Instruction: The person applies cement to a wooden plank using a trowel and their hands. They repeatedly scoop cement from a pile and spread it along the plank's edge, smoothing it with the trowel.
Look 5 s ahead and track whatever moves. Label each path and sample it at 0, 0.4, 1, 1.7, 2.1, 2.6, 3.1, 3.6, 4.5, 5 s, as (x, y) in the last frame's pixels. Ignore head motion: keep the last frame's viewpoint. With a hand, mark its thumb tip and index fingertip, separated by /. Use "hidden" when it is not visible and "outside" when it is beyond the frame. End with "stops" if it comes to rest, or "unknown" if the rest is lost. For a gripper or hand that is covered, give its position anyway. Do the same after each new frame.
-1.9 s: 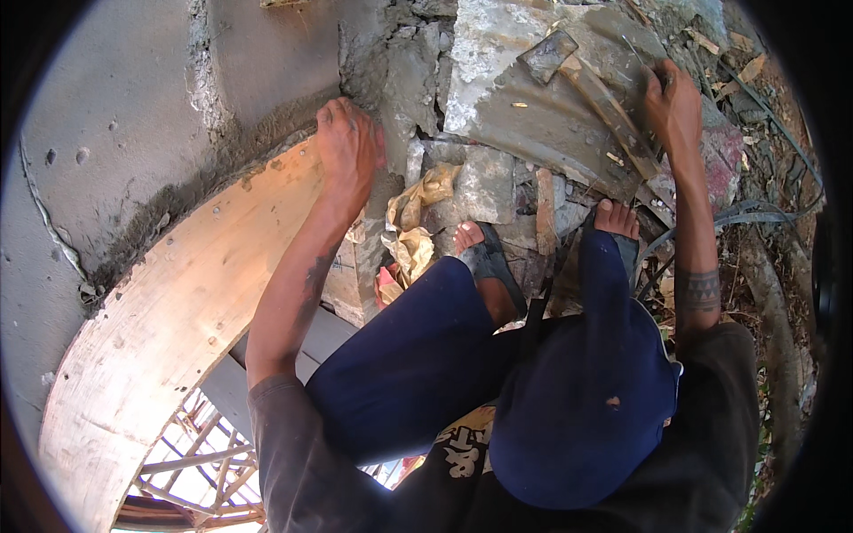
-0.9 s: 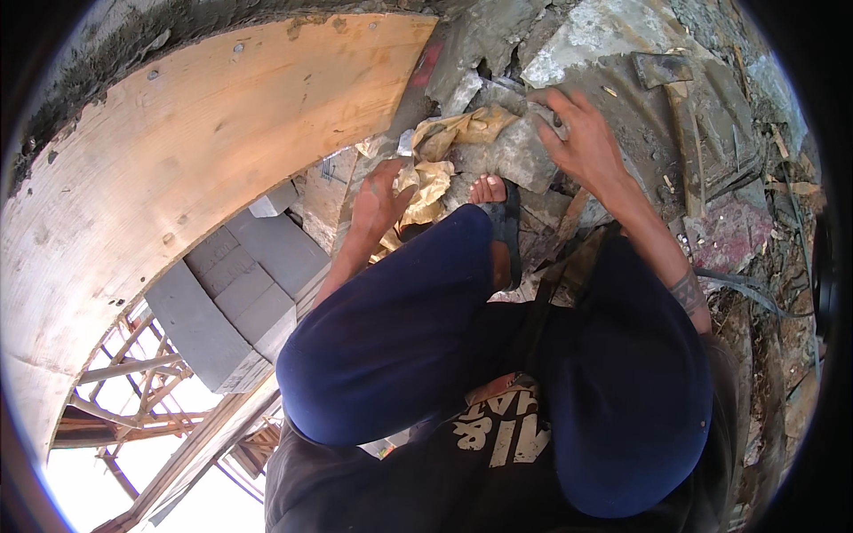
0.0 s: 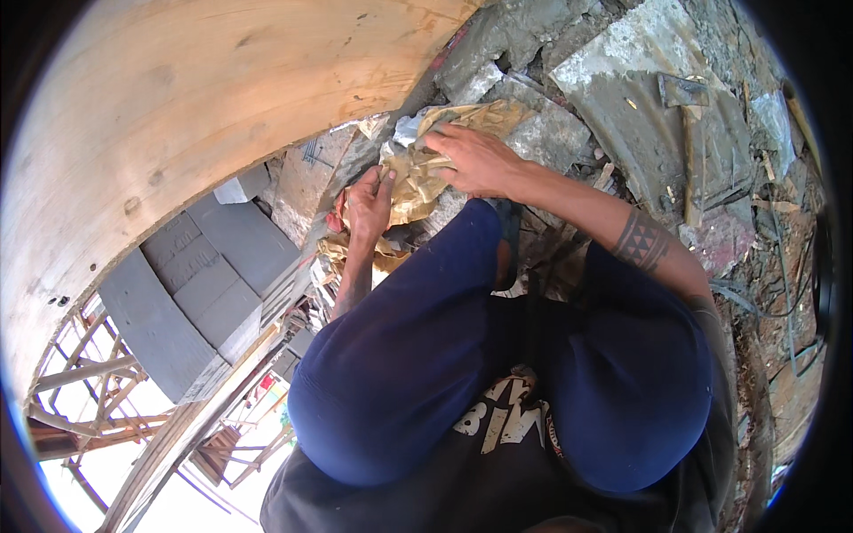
small folded piece of brown paper: hidden (419, 163) (431, 136) (515, 105) (530, 80) outside outside outside outside outside
crumpled brown paper bag: (418, 173) (427, 178) (438, 171) (426, 156) stops
left hand: (397, 171)/(397, 170) (421, 181)/(398, 154) (426, 180)/(412, 164) (505, 139)/(472, 82) (500, 101)/(510, 75) outside outside outside (472, 11)/(460, 0) (473, 15)/outside
right hand: (444, 166)/(432, 137) (435, 151)/(434, 147) (457, 116)/(458, 113) (536, 80)/(528, 69) (539, 90)/(534, 50) outside outside outside (476, 2)/outside (472, 1)/outside

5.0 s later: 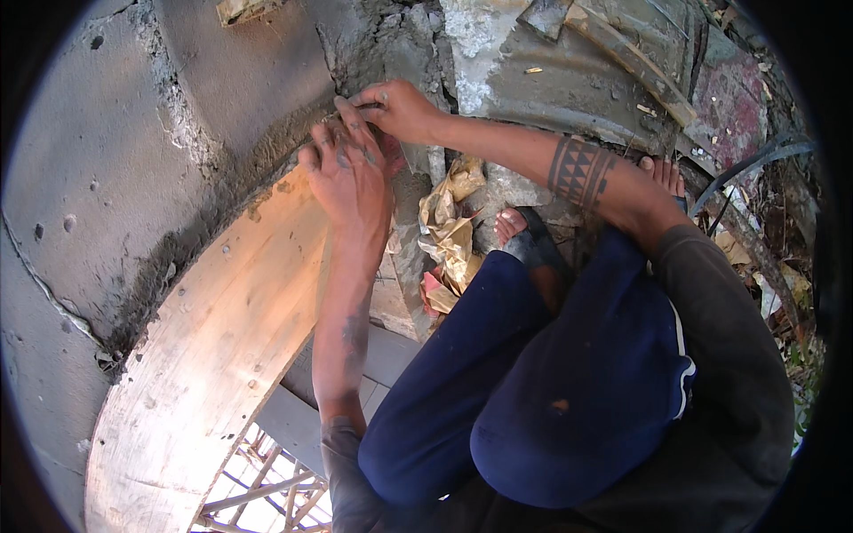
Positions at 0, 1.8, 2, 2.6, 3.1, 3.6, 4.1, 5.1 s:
long metal nail: (662, 15) (662, 15) (662, 15) (662, 15) (662, 15) (662, 15) (662, 15) (364, 113)
left hand: (360, 143)/(345, 125) (331, 127)/(337, 117) (317, 124)/(315, 107) (352, 118)/(345, 109) (355, 116)/(347, 114) (362, 129)/(350, 114) (354, 138)/(341, 129) (377, 297)/(377, 284)
right hand: (362, 116)/(351, 108) (371, 136)/(361, 133) (370, 137)/(356, 125) (364, 142)/(349, 124) (488, 132)/(473, 108) (631, 132)/(630, 112) (688, 70)/(696, 61) (383, 104)/(380, 101)

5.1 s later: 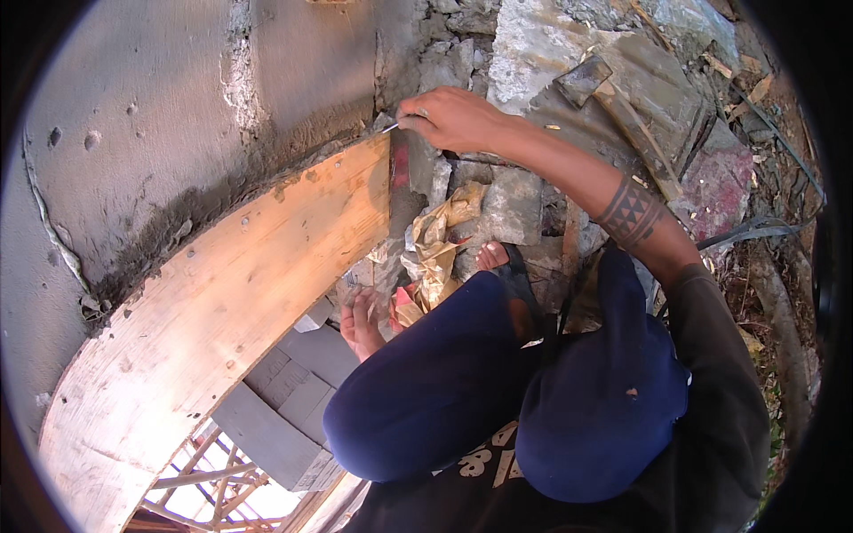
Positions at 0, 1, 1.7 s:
long metal nail: (393, 127) (372, 124) (364, 128)
left hand: (356, 301)/(356, 289) (227, 396)/(218, 363) (225, 386)/(215, 360)
right hand: (412, 123)/(408, 119) (378, 131)/(387, 131) (369, 130)/(381, 127)

